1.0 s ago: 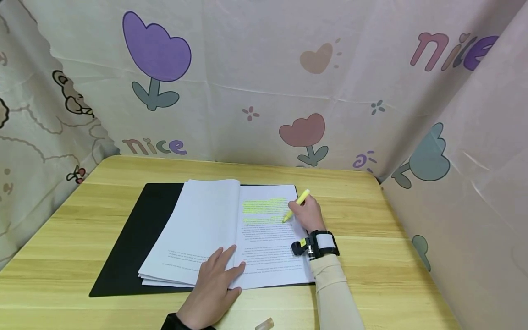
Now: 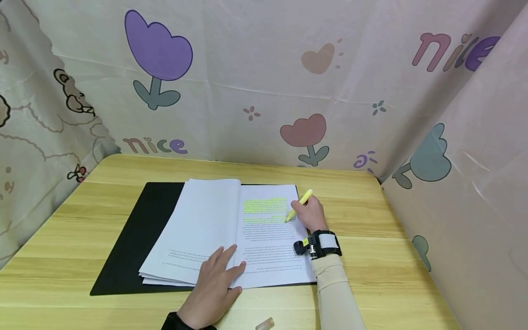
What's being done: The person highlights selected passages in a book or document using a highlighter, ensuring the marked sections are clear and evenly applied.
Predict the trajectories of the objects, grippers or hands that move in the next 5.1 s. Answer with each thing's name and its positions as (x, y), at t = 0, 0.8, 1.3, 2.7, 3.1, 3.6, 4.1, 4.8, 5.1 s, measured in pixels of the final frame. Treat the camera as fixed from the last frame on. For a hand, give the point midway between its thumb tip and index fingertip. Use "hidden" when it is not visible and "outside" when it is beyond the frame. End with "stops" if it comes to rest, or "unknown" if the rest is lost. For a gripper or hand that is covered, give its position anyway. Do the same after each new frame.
yellow highlighter: (299, 205) (301, 205) (302, 205) (308, 206) (308, 202) (273, 208) (265, 210) stops
right hand: (291, 205) (294, 205) (294, 205) (302, 205) (302, 203) (268, 207) (257, 210) (256, 213) (255, 214)

